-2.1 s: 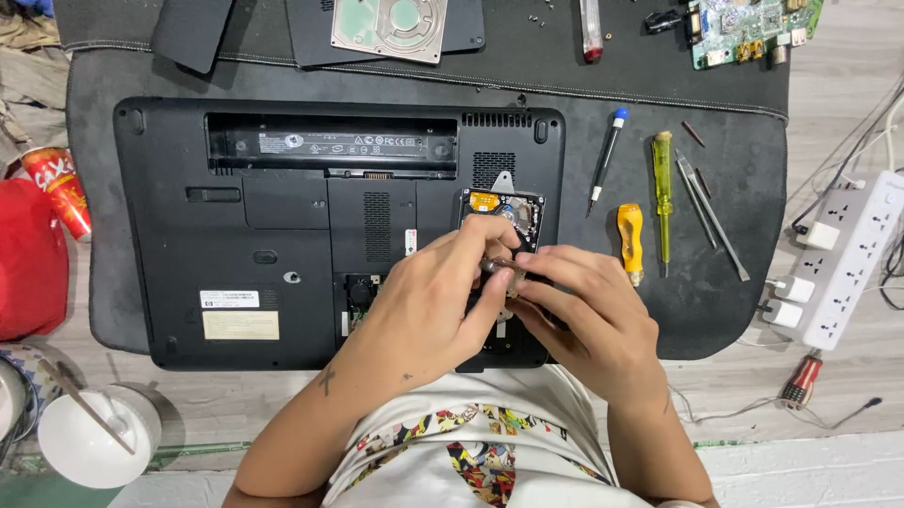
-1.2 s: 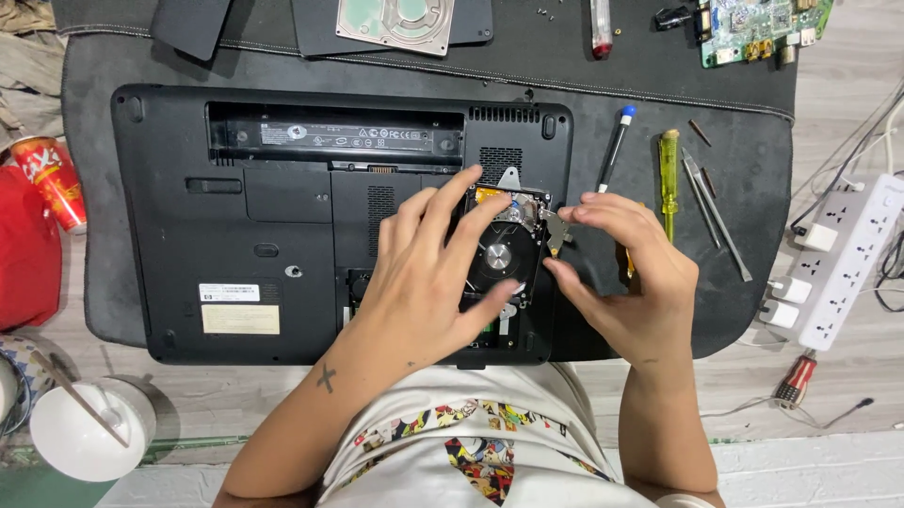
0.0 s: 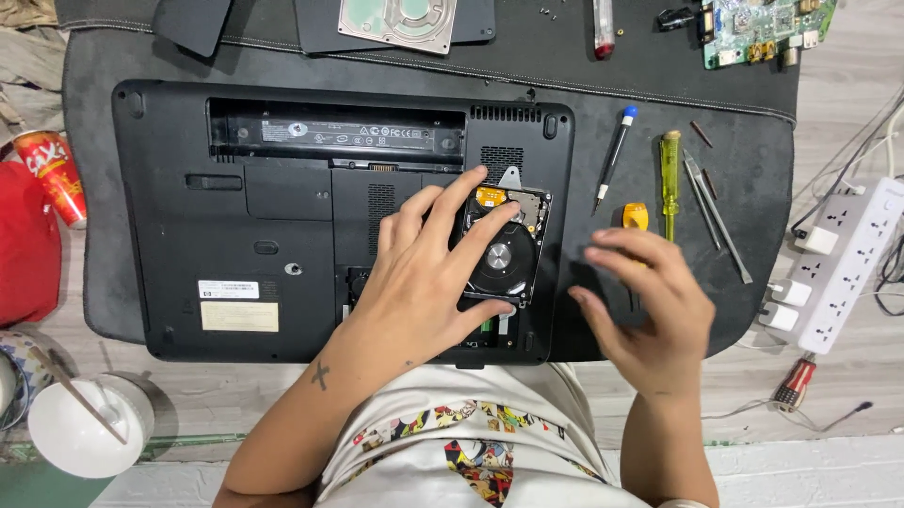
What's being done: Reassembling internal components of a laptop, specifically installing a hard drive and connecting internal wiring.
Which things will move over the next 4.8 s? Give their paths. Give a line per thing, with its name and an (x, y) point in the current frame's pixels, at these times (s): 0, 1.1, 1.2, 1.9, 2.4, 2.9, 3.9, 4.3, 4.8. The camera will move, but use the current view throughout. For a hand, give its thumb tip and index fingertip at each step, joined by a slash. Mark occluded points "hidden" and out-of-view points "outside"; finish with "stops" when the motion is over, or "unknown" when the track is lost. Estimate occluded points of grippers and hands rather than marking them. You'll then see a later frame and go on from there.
yellow-handled screwdriver: (636, 226) (636, 226) (636, 226) (631, 242) (653, 241) (736, 230) (709, 207) (673, 198) (631, 178)
left hand: (506, 309)/(512, 208) (510, 303)/(531, 210) (510, 301)/(530, 212) (514, 311)/(519, 204) (491, 169)/(488, 126) (511, 17)/(501, 22) (530, 149)/(520, 146) (501, 187)/(496, 189) (500, 186)/(497, 185)
right hand: (577, 283)/(591, 255) (527, 277)/(537, 238) (525, 273)/(536, 239) (626, 255)/(644, 232) (644, 250)/(655, 227) (715, 245)/(729, 222) (671, 220)/(723, 200) (643, 213)/(698, 193) (605, 194)/(656, 177)

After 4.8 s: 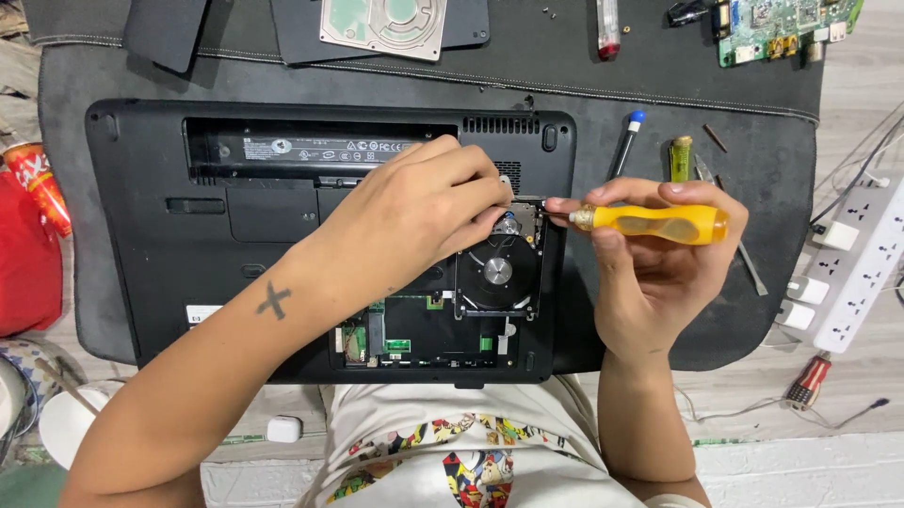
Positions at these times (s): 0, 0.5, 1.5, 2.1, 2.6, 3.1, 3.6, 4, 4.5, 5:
yellow-handled screwdriver: (640, 222) (593, 230) (529, 227) (496, 243) (512, 242) (505, 236) (619, 233) (700, 242) (689, 263) (694, 272)
left hand: (499, 204)/(495, 204) (493, 209)/(495, 201) (494, 208)/(497, 197) (493, 208)/(494, 202) (496, 208)/(497, 200) (495, 213)/(494, 201) (492, 207)/(497, 202) (472, 177)/(500, 194) (493, 205)/(480, 194) (531, 7)/outside
right hand: (611, 220)/(668, 202) (565, 231)/(620, 216) (511, 223)/(557, 209) (515, 232)/(518, 224) (499, 251)/(519, 242) (539, 225)/(520, 213) (646, 232)/(684, 198) (704, 242)/(738, 208) (677, 252)/(706, 212) (685, 260)/(718, 211)

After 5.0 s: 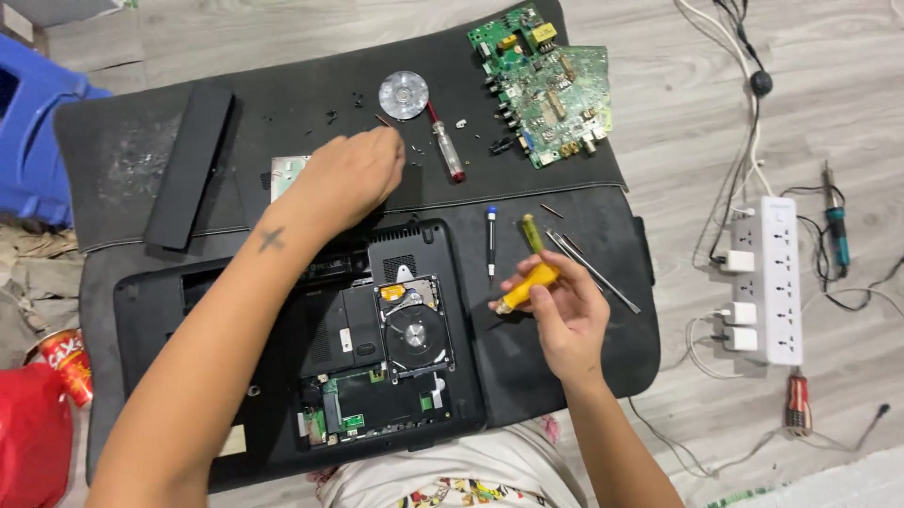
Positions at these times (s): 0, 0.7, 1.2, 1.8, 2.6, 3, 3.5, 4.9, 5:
yellow-handled screwdriver: (523, 292) (520, 292) (520, 293) (516, 297) (498, 277) (428, 274) (408, 280) (377, 282) (372, 279)
left hand: (399, 163)/(385, 159) (385, 118)/(377, 126) (382, 110)/(378, 119) (396, 267)/(398, 261) (392, 282)/(391, 286) (391, 288)/(390, 287) stops
right hand: (535, 290)/(542, 253) (532, 292)/(531, 266) (530, 293)/(531, 267) (527, 295)/(533, 260) (510, 277)/(534, 234) (428, 277)/(443, 248) (404, 285)/(414, 268) (367, 289)/(357, 265) (371, 282)/(349, 257)

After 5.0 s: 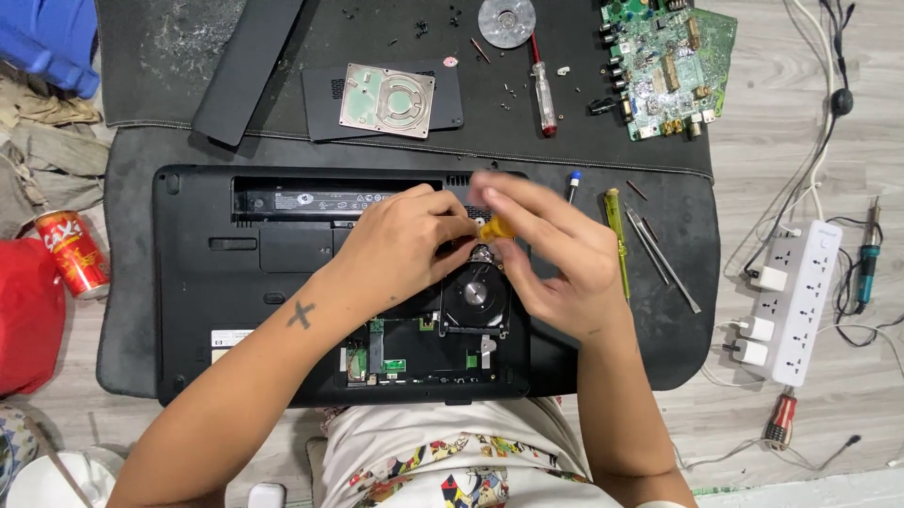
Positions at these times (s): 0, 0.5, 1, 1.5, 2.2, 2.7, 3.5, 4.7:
yellow-handled screwdriver: (493, 230) (498, 227) (490, 245) (483, 245) (632, 144) (511, 49) (537, 272) (599, 299)
left hand: (470, 245)/(466, 236) (467, 243)/(461, 241) (468, 275)/(464, 243) (432, 342)/(462, 243) (451, 342)/(471, 245) (457, 337)/(468, 238) (462, 338)/(481, 221) (475, 265)/(477, 279)
right hand: (487, 233)/(475, 200) (484, 241)/(472, 229) (483, 241)/(471, 229) (480, 240)/(473, 248) (608, 135)/(608, 110) (520, 60)/(511, 50) (508, 264)/(508, 259) (570, 277)/(569, 279)

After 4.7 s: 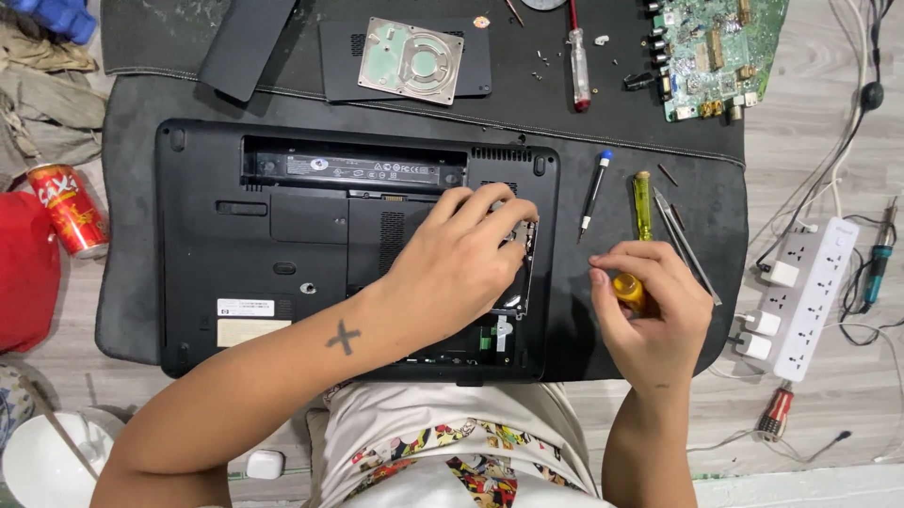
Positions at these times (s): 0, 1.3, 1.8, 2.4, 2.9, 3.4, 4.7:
yellow-handled screwdriver: (627, 289) (609, 334) (590, 276) (566, 267) (564, 264) (560, 257) (594, 237)
left hand: (498, 247)/(499, 261) (563, 304)/(561, 301) (519, 301)/(527, 235) (465, 314)/(521, 221) (471, 315)/(520, 228) (473, 319)/(513, 228) (470, 315)/(514, 239)
right hand: (597, 264)/(597, 266) (569, 307)/(571, 304) (559, 263)/(567, 263) (540, 256)/(538, 254) (539, 255)/(533, 245) (539, 254)/(532, 243) (601, 243)/(625, 220)

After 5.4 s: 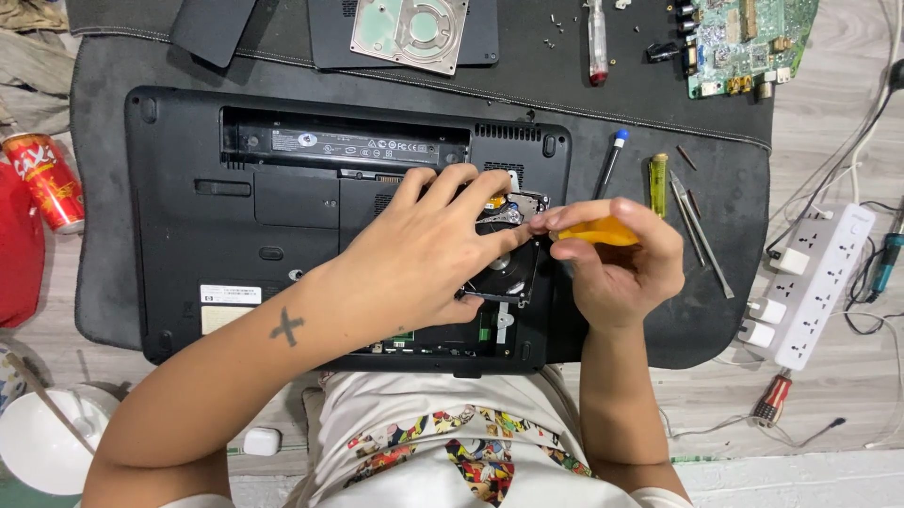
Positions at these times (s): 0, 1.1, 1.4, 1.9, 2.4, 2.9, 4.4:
yellow-handled screwdriver: (593, 231) (584, 228) (577, 222) (576, 230) (563, 240) (568, 248) (590, 244)
left hand: (476, 307)/(527, 223) (475, 304)/(525, 230) (474, 305)/(522, 229) (521, 247)/(523, 230) (533, 243)/(528, 233) (490, 346)/(531, 212) (511, 229)/(543, 200)
right hand: (562, 243)/(621, 208) (584, 221)/(609, 201) (597, 219)/(596, 188) (588, 223)/(588, 198) (555, 236)/(569, 219) (539, 257)/(567, 220) (610, 245)/(617, 228)

